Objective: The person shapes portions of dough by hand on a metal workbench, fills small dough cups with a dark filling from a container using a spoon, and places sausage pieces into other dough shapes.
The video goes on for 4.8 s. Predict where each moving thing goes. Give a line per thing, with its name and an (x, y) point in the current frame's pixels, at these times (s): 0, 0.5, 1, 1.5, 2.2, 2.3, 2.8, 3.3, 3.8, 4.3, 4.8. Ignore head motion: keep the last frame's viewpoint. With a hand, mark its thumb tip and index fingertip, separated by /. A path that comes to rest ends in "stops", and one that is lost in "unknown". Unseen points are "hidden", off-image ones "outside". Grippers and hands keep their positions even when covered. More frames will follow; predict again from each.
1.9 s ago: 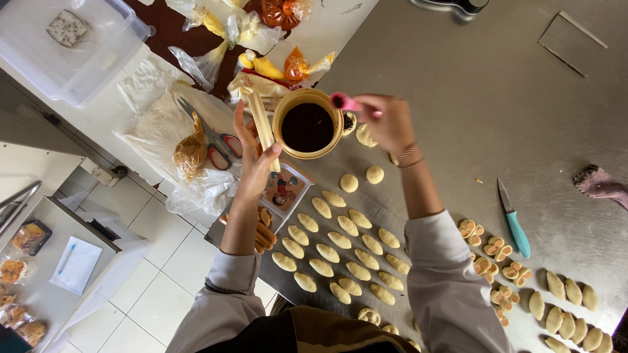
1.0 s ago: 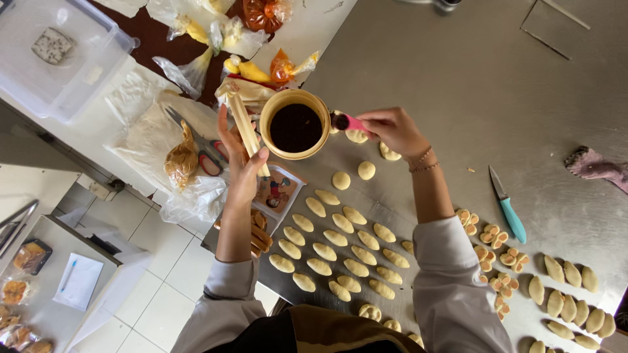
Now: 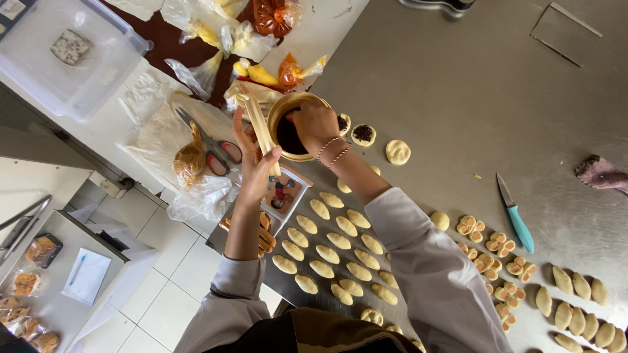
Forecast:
pink measuring spoon: (292, 117) (303, 126) (404, 142) (418, 145) hidden hidden hidden hidden hidden hidden hidden
round cream plastic lid: (261, 133) (260, 131) (274, 118) (270, 118) (306, 123) stops
piping bag of tan paste: (190, 161) (190, 161) (190, 161) (190, 161) (190, 161) (190, 161) (193, 156) (305, 192) (376, 195) (390, 187) (391, 197)
left hand: (281, 147)/(236, 109) (279, 146)/(236, 106) (305, 138)/(249, 88) (300, 136)/(242, 89) (331, 155)/(316, 96) (331, 150)/(313, 93) (213, 154)/(181, 150) (320, 215)/(304, 172) (376, 203)/(377, 179) (386, 198)/(381, 178) (391, 220)/(382, 204)
right hand: (291, 118)/(300, 120) (321, 124)/(307, 124) (414, 144)/(408, 139) (429, 150)/(423, 143) (378, 134)/(380, 121) (384, 135)/(386, 122) (354, 159)/(352, 148) (329, 199)/(325, 177) (353, 197)/(357, 178) (384, 174)/(374, 172) (384, 165)/(405, 159)

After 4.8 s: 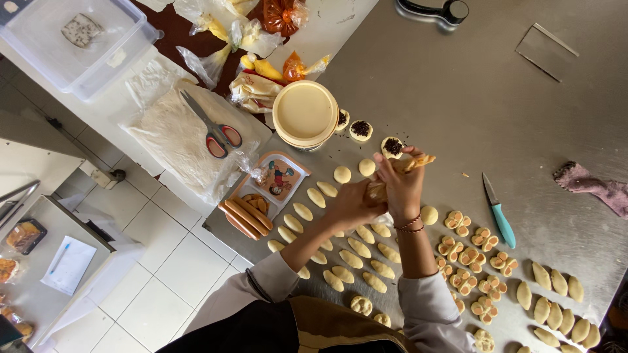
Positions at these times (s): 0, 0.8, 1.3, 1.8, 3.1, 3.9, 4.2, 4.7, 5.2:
piping bag of tan paste: (387, 184) (394, 167) (407, 147) (392, 138) (426, 136) (457, 172) (454, 172) (442, 166) (422, 127)
left hand: (385, 209)/(377, 195) (397, 195)/(385, 184) (415, 165)/(419, 165) (398, 138)/(411, 131) (365, 103)/(367, 99) (335, 108)/(335, 100) (332, 112)/(330, 105) (343, 102)/(341, 92) (424, 156)/(423, 135)
right hand: (380, 156)/(399, 151) (406, 139)/(398, 150) (377, 114)/(390, 116) (346, 127)/(364, 132) (372, 110)/(381, 122) (435, 125)/(438, 144) (435, 124)/(437, 144) (433, 127)/(435, 137) (400, 132)/(408, 135)

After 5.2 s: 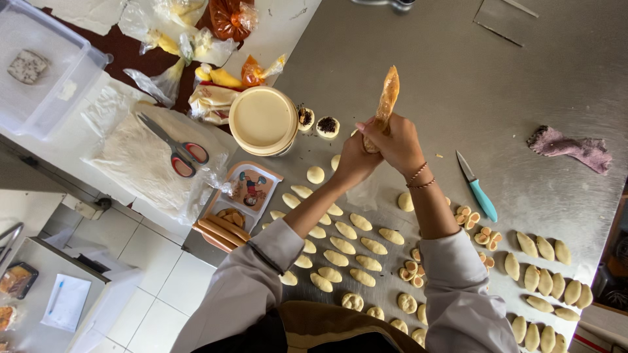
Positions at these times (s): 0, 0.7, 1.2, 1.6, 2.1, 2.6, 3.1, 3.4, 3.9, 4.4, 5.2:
piping bag of tan paste: (379, 123) (387, 127) (373, 130) (377, 137) (392, 136) (398, 135) (416, 142) (426, 150) (424, 151) (421, 153) (389, 128)
left hand: (389, 149)/(386, 128) (400, 150)/(395, 153) (393, 129)/(395, 134) (397, 131)/(395, 134) (377, 151)/(371, 144) (345, 116)/(340, 111) (343, 121)/(339, 119) (333, 117)/(329, 116) (335, 120)/(331, 111) (332, 120)/(331, 111) (387, 158)/(380, 144)
right hand: (359, 129)/(369, 131) (381, 101)/(385, 105) (345, 97)/(347, 98) (336, 124)/(358, 129) (342, 115)/(360, 121) (348, 108)/(361, 118) (381, 92)/(399, 109) (396, 99)/(410, 116) (400, 97)/(412, 118) (400, 100)/(411, 121) (367, 139)/(376, 144)

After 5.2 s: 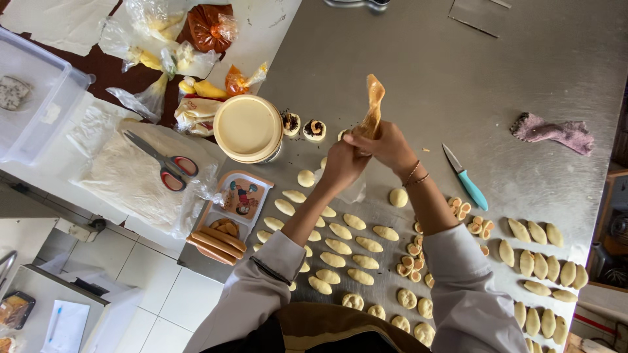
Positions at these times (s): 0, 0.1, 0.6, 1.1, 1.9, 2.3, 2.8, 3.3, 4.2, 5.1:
piping bag of tan paste: (370, 123) (370, 123) (376, 135) (394, 137) (412, 151) (409, 149) (421, 144) (427, 152) (267, 115) (252, 127)
left hand: (372, 153)/(364, 139) (369, 151)/(364, 140) (379, 154)/(365, 151) (398, 169)/(385, 162) (338, 113)/(347, 107) (366, 113)/(371, 113) (362, 123)/(358, 124) (365, 136)/(356, 134) (270, 137)/(252, 98) (344, 130)/(340, 124)
right hand: (349, 135)/(358, 140) (345, 138)/(354, 140) (376, 123)/(367, 122) (400, 98)/(395, 95) (370, 116)/(382, 130) (374, 116)/(383, 131) (401, 91)/(404, 107) (411, 95)/(418, 114) (270, 87)/(280, 70) (354, 126)/(357, 142)

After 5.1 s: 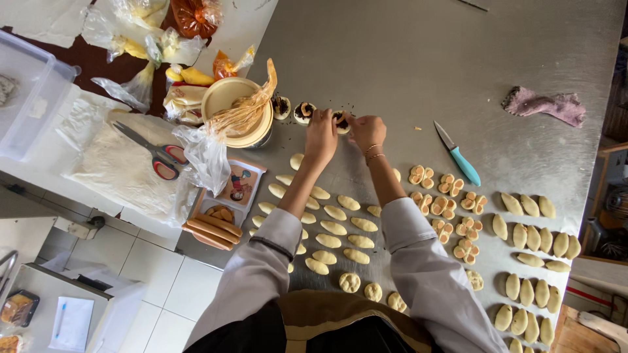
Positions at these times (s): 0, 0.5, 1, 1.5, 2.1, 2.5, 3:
small round dough cup: (341, 122) (346, 121) (352, 118) (386, 151) (378, 162) (340, 152) (335, 148)
left hand: (336, 118)/(332, 112) (339, 119)/(337, 113) (354, 119)/(347, 115) (379, 144)/(367, 139) (365, 142)/(373, 141) (348, 136)/(354, 140) (344, 137)/(353, 142)
right hand: (346, 114)/(350, 130) (346, 122)/(357, 121) (359, 121)/(360, 116) (375, 156)/(404, 127) (387, 166)/(414, 154) (348, 153)/(349, 146) (329, 165)/(331, 159)

